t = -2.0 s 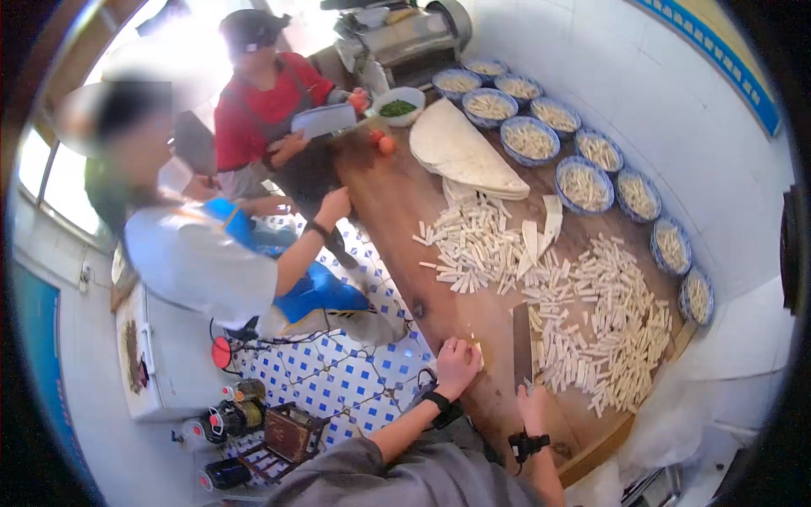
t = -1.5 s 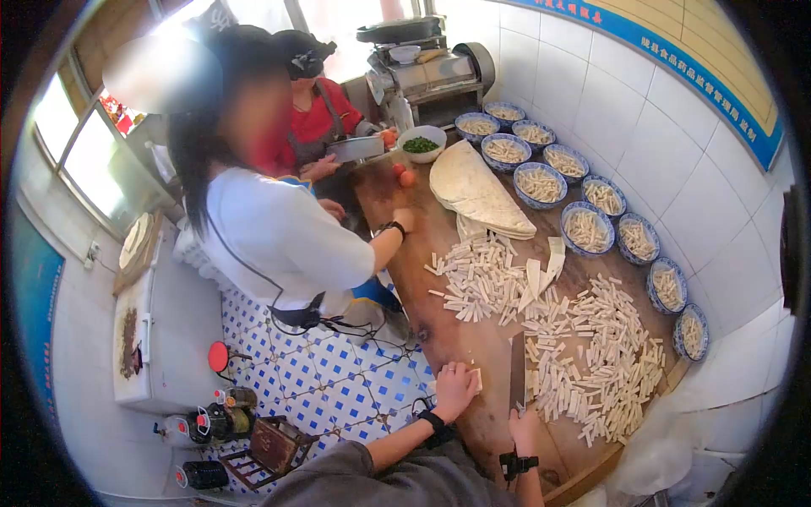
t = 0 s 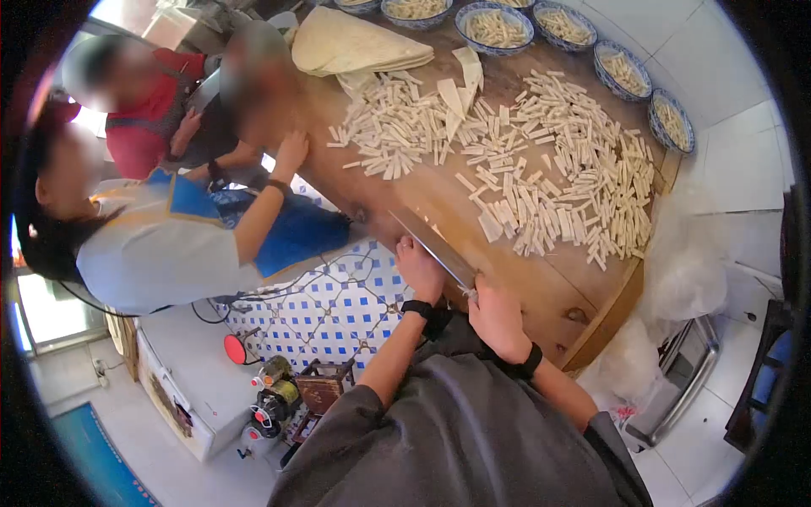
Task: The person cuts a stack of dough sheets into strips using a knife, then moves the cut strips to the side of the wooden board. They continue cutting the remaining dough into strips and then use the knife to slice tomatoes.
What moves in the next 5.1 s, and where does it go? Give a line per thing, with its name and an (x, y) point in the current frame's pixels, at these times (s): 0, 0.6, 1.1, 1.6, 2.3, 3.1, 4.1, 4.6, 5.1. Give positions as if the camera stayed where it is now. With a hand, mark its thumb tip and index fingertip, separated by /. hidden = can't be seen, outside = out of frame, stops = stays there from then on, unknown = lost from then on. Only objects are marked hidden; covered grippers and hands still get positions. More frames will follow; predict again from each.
steel cleaver: (435, 248) (453, 262) (450, 246) (447, 243) (441, 240) (420, 226) (444, 264) (436, 257) (435, 252)
right hand: (473, 296)/(481, 287) (475, 308)/(482, 306) (472, 284)/(479, 290) (473, 287)/(496, 297) (467, 282)/(479, 287) (456, 267)/(459, 268) (464, 307)/(477, 312) (459, 305)/(471, 311) (461, 302)/(471, 303)

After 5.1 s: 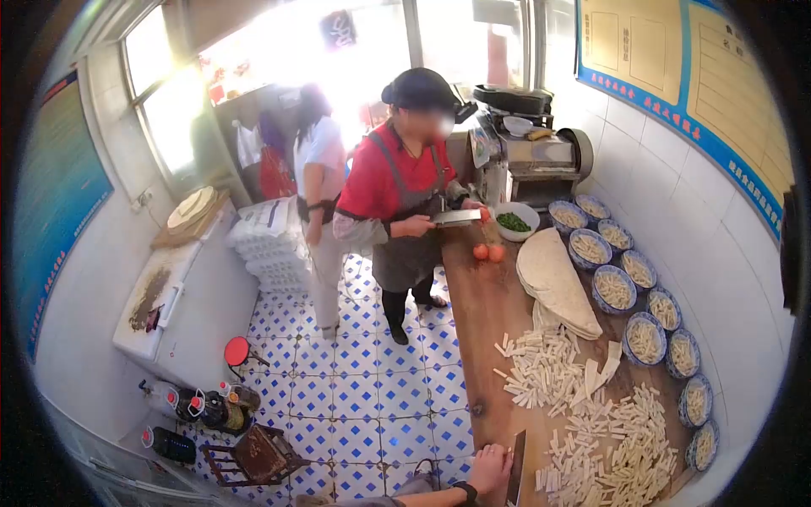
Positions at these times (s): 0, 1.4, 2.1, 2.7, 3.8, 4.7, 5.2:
steel cleaver: (516, 468) (513, 473) (509, 451) (514, 445) (510, 470) (508, 459) (503, 446)
right hand: (507, 506)/outside outside (509, 489)/(511, 494) (509, 481)/(510, 489) outside (505, 496)/(507, 501) (497, 484)/(499, 489)

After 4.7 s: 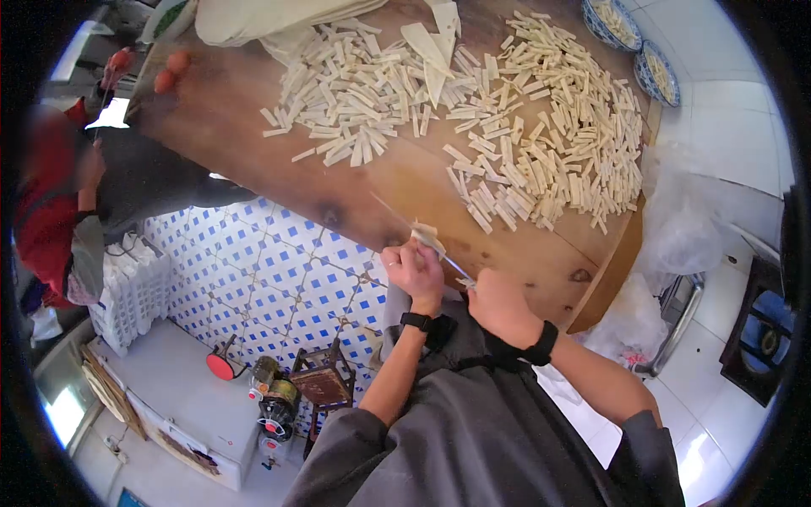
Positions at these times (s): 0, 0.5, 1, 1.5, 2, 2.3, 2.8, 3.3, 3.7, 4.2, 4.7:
steel cleaver: (428, 242) (408, 225) (470, 191) (491, 194) (548, 177) (480, 230) (464, 271) (439, 281) (440, 269) (445, 264) (444, 258)
small stack of dough sheet pieces: (422, 242) (420, 250) (432, 252) (432, 251) (435, 253) (435, 252) (432, 252) (416, 258) (424, 258) (421, 253) (422, 250)
right hand: (474, 292)/(482, 292) (451, 275)/(459, 276) (493, 249)/(502, 257) (516, 250)/(522, 255) (545, 235)/(548, 242) (509, 290)/(516, 295) (488, 315)/(497, 318) (486, 332)/(495, 329) (485, 323)/(496, 320) (479, 319)/(482, 305) (477, 313)/(477, 294)

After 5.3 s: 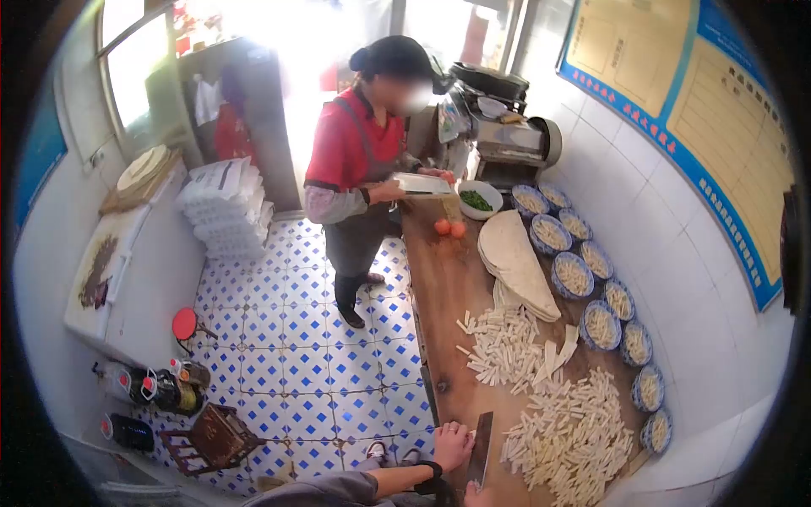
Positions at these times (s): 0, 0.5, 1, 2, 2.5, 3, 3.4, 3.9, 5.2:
steel cleaver: (480, 449) (478, 449) (475, 450) (479, 442) (480, 445) (480, 443) (477, 438) (471, 428) (497, 430)
right hand: (471, 480)/(470, 491) (469, 482)/(469, 494) (465, 485)/(464, 492) (472, 479)/(469, 486) (468, 479)/(466, 487) (469, 479)/(467, 493) (469, 474)/(472, 483) (465, 466)/(468, 469) (490, 464)/(495, 467)

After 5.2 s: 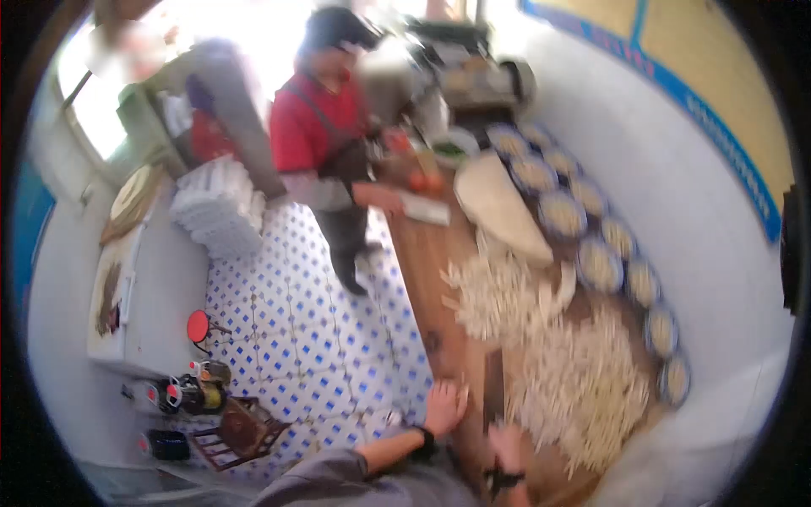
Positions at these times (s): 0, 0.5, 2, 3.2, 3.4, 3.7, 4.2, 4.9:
steel cleaver: (494, 387) (513, 386) (490, 385) (483, 391) (484, 391) (483, 393) (480, 399) (483, 390)
small stack of dough sheet pieces: (463, 395) (465, 392) (483, 386) (481, 394) stops
left hand: (463, 396)/(455, 385) (464, 392)/(463, 388) (485, 383)/(480, 379) (475, 412)/(483, 375) (477, 410)/(482, 378) (478, 403)/(484, 381) (476, 403)/(481, 392) (478, 393)/(472, 380)
right hand: (489, 423)/(497, 427) (503, 424)/(505, 431) (486, 427)/(489, 432) (471, 429)/(475, 434) stops

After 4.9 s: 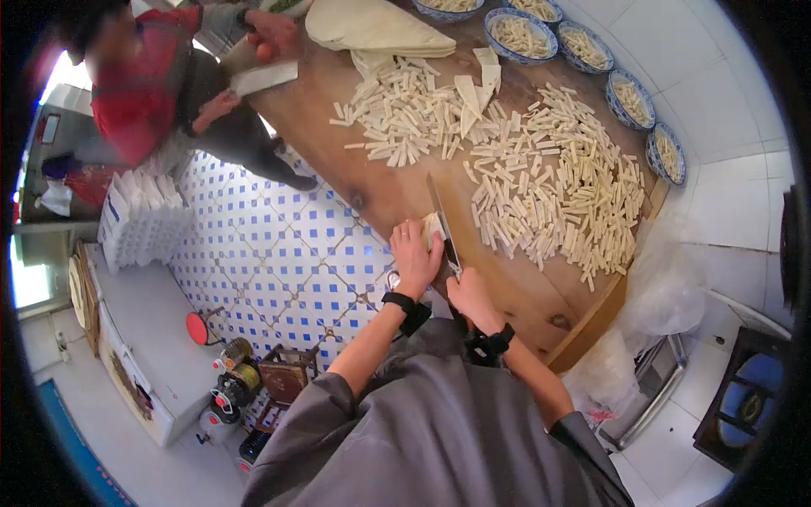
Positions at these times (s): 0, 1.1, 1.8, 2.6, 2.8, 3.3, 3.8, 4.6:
steel cleaver: (442, 224) (443, 234) (456, 228) (434, 248) (437, 245) (430, 234) (426, 221) (419, 208)
right hand: (450, 274)/(457, 278) (450, 278)/(458, 272) (467, 285)/(473, 289) (457, 307)/(470, 304) (458, 303)/(470, 304) (451, 288)/(464, 294) (440, 267)/(452, 272) (436, 258)/(445, 260)

